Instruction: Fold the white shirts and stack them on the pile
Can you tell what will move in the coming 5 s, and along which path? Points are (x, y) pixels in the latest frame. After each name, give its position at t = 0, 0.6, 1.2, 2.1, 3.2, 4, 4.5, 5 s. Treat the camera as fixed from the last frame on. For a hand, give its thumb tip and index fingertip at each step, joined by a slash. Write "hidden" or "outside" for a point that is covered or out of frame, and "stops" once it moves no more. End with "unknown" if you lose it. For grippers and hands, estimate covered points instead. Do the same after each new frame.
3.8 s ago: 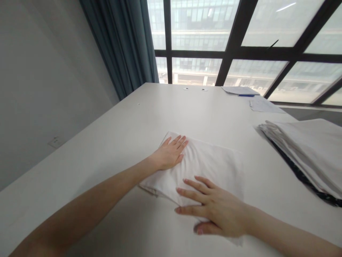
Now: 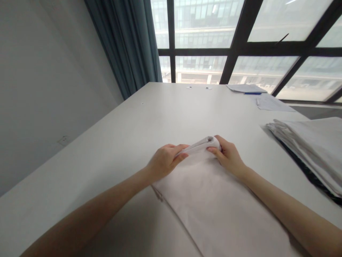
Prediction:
folded white shirt: (219, 200) (211, 199) (198, 199) (193, 179) stops
left hand: (187, 153)/(188, 150) (184, 150)/(178, 153) (176, 142)/(171, 148) (169, 146)/(172, 135) (194, 153)/(194, 141) (177, 147)/(174, 134) (177, 147)/(174, 134) (174, 148)/(171, 134)
right hand: (207, 147)/(210, 148) (201, 149)/(205, 153) (200, 160)/(204, 157) (196, 164)/(192, 149) (212, 157)/(208, 144) (212, 157)/(209, 144) (192, 149)/(187, 140) (206, 152)/(202, 139)

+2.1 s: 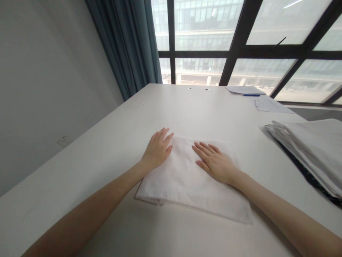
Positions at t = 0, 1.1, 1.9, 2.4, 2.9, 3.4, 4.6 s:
folded white shirt: (193, 177) (194, 175) (194, 175) (194, 175) (194, 175) (196, 172) (188, 161)
left hand: (170, 145)/(173, 134) (194, 152)/(194, 140) (177, 146)/(175, 134) (178, 146)/(175, 134) (175, 147)/(172, 134) (181, 163)/(179, 148) (194, 148)/(197, 139)
right hand: (196, 162)/(192, 147) (211, 156)/(208, 143) (212, 156)/(208, 143) (192, 148)/(187, 139) (205, 150)/(202, 138) (218, 149)/(215, 138) (206, 165)/(203, 159)

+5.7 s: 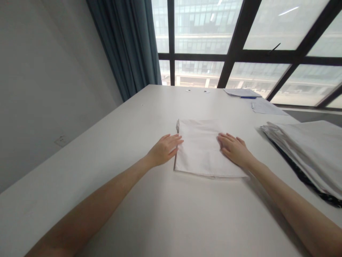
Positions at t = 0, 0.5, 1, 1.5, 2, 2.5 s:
folded white shirt: (204, 148) (204, 145) (204, 143) (203, 144) (202, 148) (203, 162)
left hand: (176, 149)/(184, 143) (183, 160)/(191, 152) (184, 156)/(191, 155) (184, 149)/(184, 157) (189, 177)/(197, 157) (191, 166)/(194, 148)
right hand: (222, 147)/(215, 138) (203, 175)/(198, 163) (203, 159)/(203, 164) (202, 166)/(200, 168) (205, 154)/(200, 151) (212, 150)/(206, 144)

